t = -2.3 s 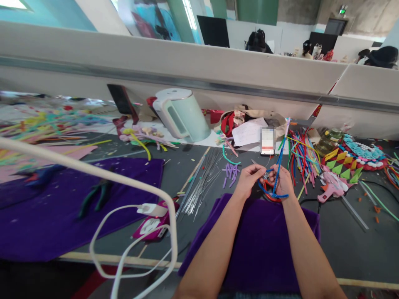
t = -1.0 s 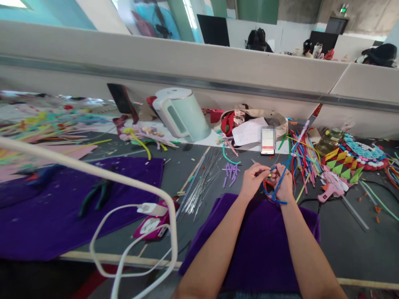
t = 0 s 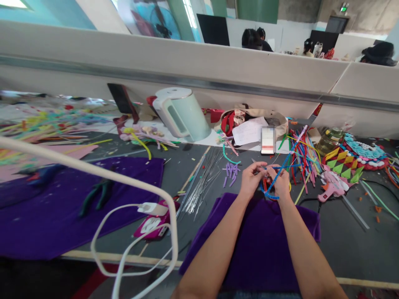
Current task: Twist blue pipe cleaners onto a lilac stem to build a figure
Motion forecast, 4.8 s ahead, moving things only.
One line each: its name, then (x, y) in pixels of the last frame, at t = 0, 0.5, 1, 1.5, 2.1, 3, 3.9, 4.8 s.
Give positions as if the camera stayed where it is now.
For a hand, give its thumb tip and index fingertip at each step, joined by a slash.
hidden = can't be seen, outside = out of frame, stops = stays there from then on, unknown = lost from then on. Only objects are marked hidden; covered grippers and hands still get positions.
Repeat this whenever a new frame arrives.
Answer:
blue pipe cleaner figure with lilac stem: (282, 169) (288, 168) (285, 164) (270, 153) (269, 154) (281, 163) (274, 156) (272, 159)
left hand: (267, 171)/(266, 164) (280, 192)/(279, 175) (276, 180)/(276, 182) (250, 158)/(256, 164) (258, 164)/(253, 160) (272, 172)/(275, 179) (266, 168)/(266, 172) (267, 173)/(269, 176)
right hand: (268, 167)/(268, 168) (280, 166)/(279, 166) (283, 165)/(281, 164) (280, 164)/(278, 163) (279, 164)/(277, 164) (279, 164)/(277, 163) (276, 164)/(273, 164) (281, 165)/(282, 159)

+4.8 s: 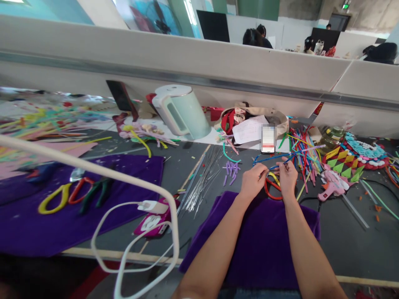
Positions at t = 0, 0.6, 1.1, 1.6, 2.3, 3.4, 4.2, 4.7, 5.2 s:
blue pipe cleaner figure with lilac stem: (272, 158) (267, 157) (269, 159) (261, 155) (273, 152) (276, 154) (267, 158) stops
right hand: (281, 164)/(282, 157) (279, 164)/(277, 165) (280, 164)/(276, 161) (274, 168)/(270, 165) (282, 162)/(280, 163) (283, 162)/(281, 163) (277, 166)/(275, 163) (280, 165)/(294, 156) (284, 163)/(285, 157)

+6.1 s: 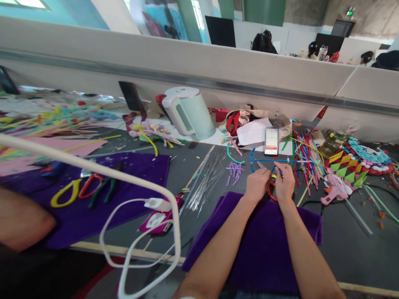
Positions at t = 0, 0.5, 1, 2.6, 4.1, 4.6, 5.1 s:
blue pipe cleaner figure with lilac stem: (268, 161) (262, 159) (262, 153) (267, 158) (261, 158) (261, 153) (267, 155)
left hand: (271, 176)/(270, 179) (266, 172)/(266, 177) (264, 165)/(263, 168) (270, 172)/(270, 176) (266, 173)/(266, 177) (263, 165)/(263, 169) (271, 171)/(270, 174)
right hand: (278, 169)/(274, 162) (273, 176)/(265, 170) (282, 167)/(278, 164) (282, 168)/(281, 161) (268, 177)/(263, 177) (284, 165)/(282, 168) (284, 165)/(284, 166)

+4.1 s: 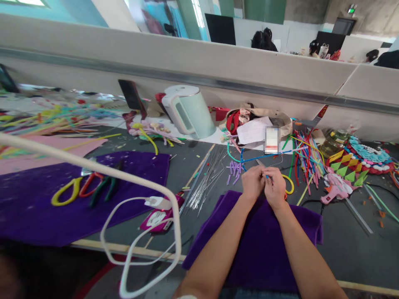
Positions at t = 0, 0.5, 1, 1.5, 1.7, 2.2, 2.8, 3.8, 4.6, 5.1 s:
blue pipe cleaner figure with lilac stem: (261, 157) (261, 152) (267, 154) (273, 158) (277, 160) (280, 161) (274, 158) (277, 161) stops
left hand: (265, 172)/(266, 176) (263, 164)/(263, 168) (271, 170)/(270, 173) (271, 171)/(271, 170) (271, 169)/(270, 171) (270, 168)/(271, 168) (271, 169)/(272, 169) (276, 174)/(277, 179) (271, 173)/(273, 175) (272, 173)/(274, 177)
right hand: (267, 176)/(263, 176) (284, 165)/(282, 167) (284, 164)/(284, 165) (278, 165)/(278, 168) (280, 165)/(280, 167) (281, 165)/(279, 166) (276, 167)/(273, 168) (286, 164)/(285, 163) (282, 166)/(278, 162) (283, 166)/(290, 155)

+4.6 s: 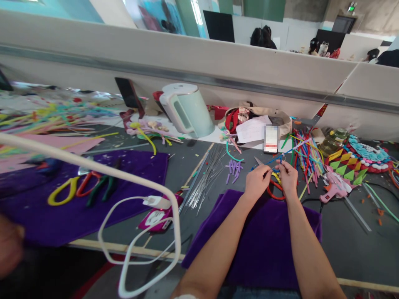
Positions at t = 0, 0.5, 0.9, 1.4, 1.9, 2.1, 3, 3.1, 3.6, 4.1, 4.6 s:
blue pipe cleaner figure with lilac stem: (276, 159) (278, 158) (277, 159) (278, 159) (270, 164) (266, 157) (278, 157) (279, 158) (281, 158) (272, 160) (272, 162)
right hand: (281, 165)/(277, 161) (282, 164)/(289, 154) (280, 165)/(281, 158) (281, 165)/(281, 162) (275, 168)/(269, 166) (269, 172)/(263, 170) (283, 164)/(284, 165) stops

